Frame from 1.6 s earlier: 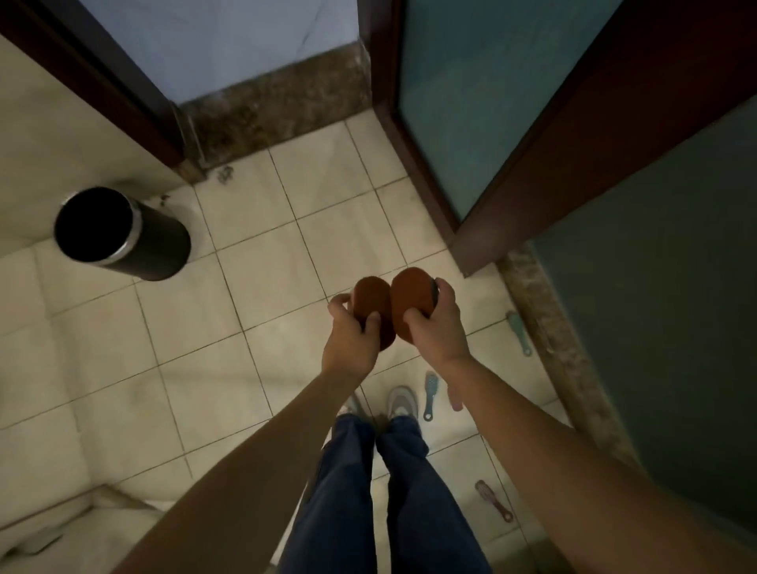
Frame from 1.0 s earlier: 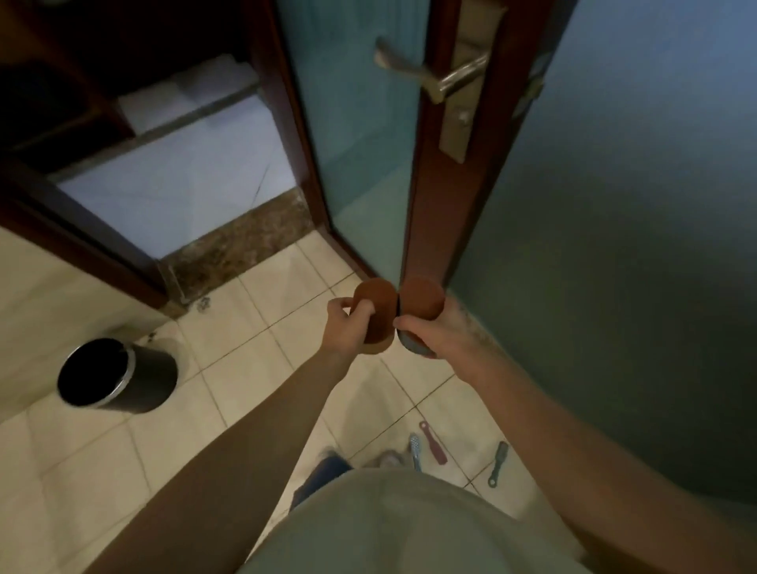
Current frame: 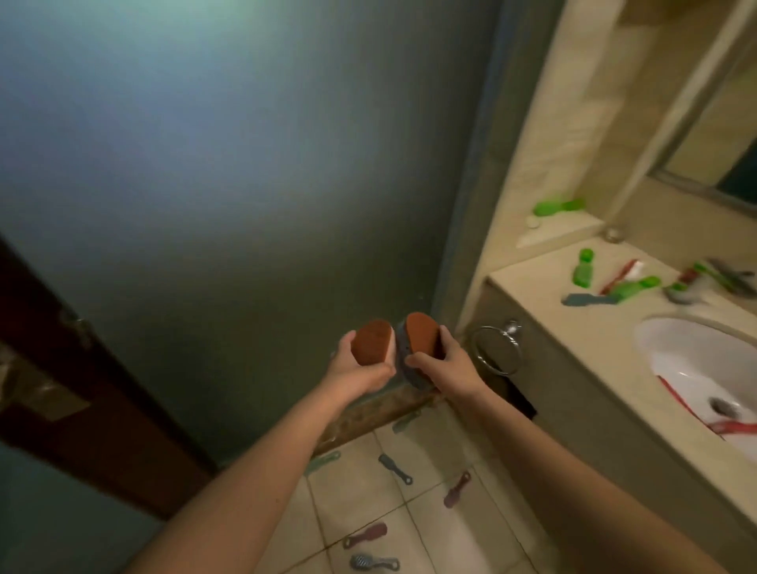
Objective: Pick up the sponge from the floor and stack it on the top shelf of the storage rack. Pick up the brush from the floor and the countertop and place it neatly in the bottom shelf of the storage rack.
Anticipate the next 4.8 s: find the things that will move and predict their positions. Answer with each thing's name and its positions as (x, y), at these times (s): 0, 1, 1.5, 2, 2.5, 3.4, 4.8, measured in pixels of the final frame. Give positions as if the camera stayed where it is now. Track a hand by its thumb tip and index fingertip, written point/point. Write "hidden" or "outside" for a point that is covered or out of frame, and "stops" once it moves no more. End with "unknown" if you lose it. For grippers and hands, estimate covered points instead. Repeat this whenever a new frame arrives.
pink sponge with brown top: (375, 347) outside outside outside outside outside hidden
blue sponge with brown top: (419, 347) outside outside outside outside outside hidden
left hand: (390, 366)/(355, 330) outside outside outside outside outside (583, 335)/(593, 317)
right hand: (406, 354)/(432, 329) outside outside outside outside outside (609, 339)/(593, 313)

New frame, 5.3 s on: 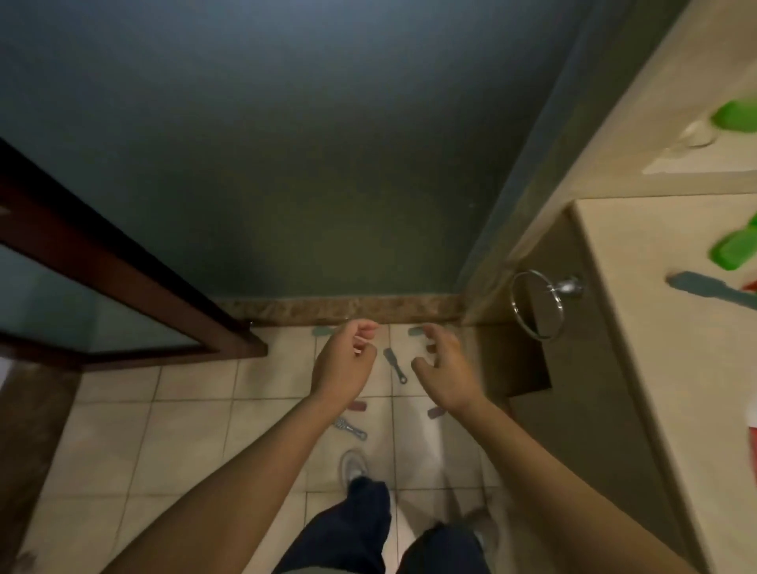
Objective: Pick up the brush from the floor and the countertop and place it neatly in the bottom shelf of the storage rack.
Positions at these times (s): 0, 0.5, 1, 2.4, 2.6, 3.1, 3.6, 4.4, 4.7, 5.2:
light blue brush: (350, 427) (350, 427) (350, 427) (353, 374) (364, 352) (390, 304) (498, 284) outside outside outside
dusty pink brush: (355, 406) (355, 406) (355, 406) (376, 379) (384, 366) (438, 326) (552, 310) outside outside outside
left hand: (369, 344)/(380, 326) (318, 390)/(322, 372) (338, 419)/(335, 409) (353, 377)/(350, 381) (356, 355)/(359, 358) (388, 311)/(392, 317) (501, 279)/(498, 278) outside outside outside
right hand: (415, 355)/(420, 323) (360, 371)/(361, 352) (353, 405)/(351, 392) (368, 383)/(373, 380) (377, 363)/(384, 359) (427, 321)/(437, 313) (546, 312)/(535, 318) outside outside outside

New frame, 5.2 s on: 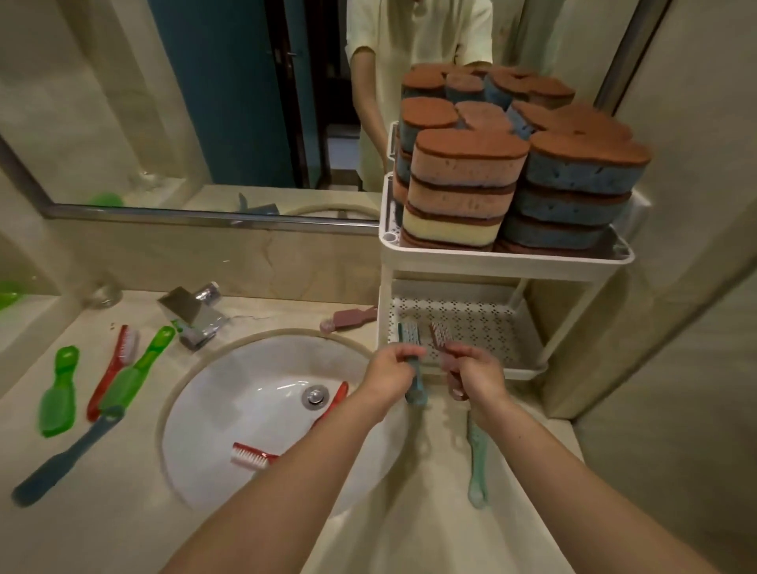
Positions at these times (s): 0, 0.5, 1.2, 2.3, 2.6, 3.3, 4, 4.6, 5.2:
light blue brush: (413, 361) (411, 316) (398, 315) (387, 347) stops
dusty pink brush: (447, 356) (435, 325) (415, 316) (400, 347) stops
left hand: (408, 368)/(426, 353) (428, 319)/(423, 326) (419, 345)/(414, 323) (197, 505)/(206, 473) outside outside outside outside outside
right hand: (448, 365)/(443, 350) (444, 337)/(431, 322) (424, 314)/(414, 321) (254, 488)/(235, 482) outside outside outside outside outside

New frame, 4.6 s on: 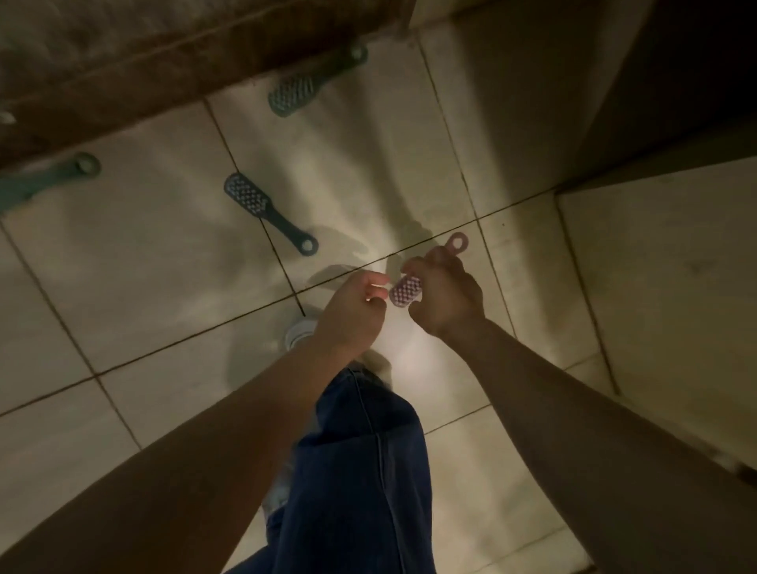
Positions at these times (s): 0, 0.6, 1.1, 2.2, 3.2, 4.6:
dusty pink brush: (426, 272) (425, 285) (287, 229) (183, 240) hidden hidden
dark teal brush: (270, 213) (270, 213) (270, 213) (246, 215) hidden hidden
left hand: (373, 304)/(388, 284) (376, 288)/(380, 275) (283, 239)/(299, 244) (171, 245)/(193, 250) unknown
right hand: (415, 305)/(405, 267) (408, 292)/(403, 276) (268, 217)/(272, 224) (216, 201)/(239, 199) unknown

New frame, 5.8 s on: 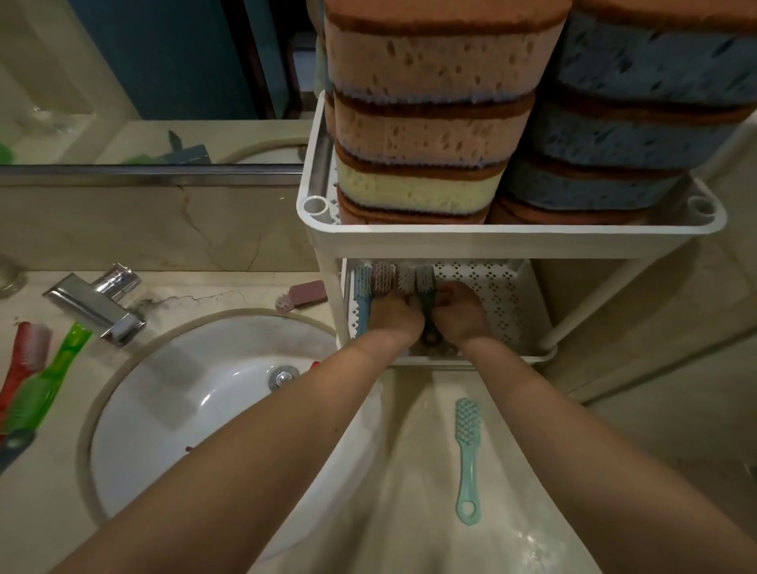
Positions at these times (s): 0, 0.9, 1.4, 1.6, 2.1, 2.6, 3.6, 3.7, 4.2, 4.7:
left hand: (412, 299)/(415, 305) (319, 395)/(333, 373) outside outside outside outside outside outside outside outside
right hand: (435, 308)/(428, 308) (371, 355)/(362, 341) outside outside outside outside outside outside outside outside

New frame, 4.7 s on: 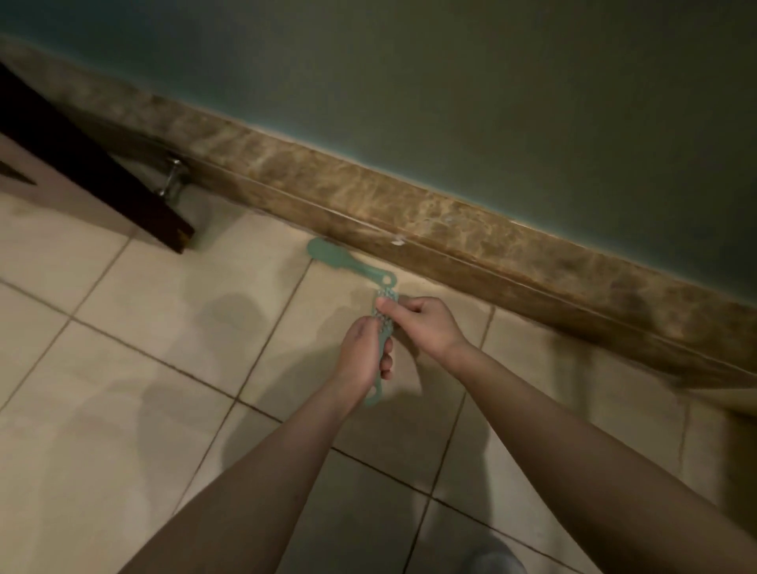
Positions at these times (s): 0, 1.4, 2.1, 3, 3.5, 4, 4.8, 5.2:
sage green brush: (381, 337) (278, 315) hidden hidden hidden hidden hidden hidden
left hand: (375, 321)/(390, 329) (284, 314)/(312, 317) unknown
right hand: (376, 299)/(390, 330) (365, 262)/(363, 286) unknown

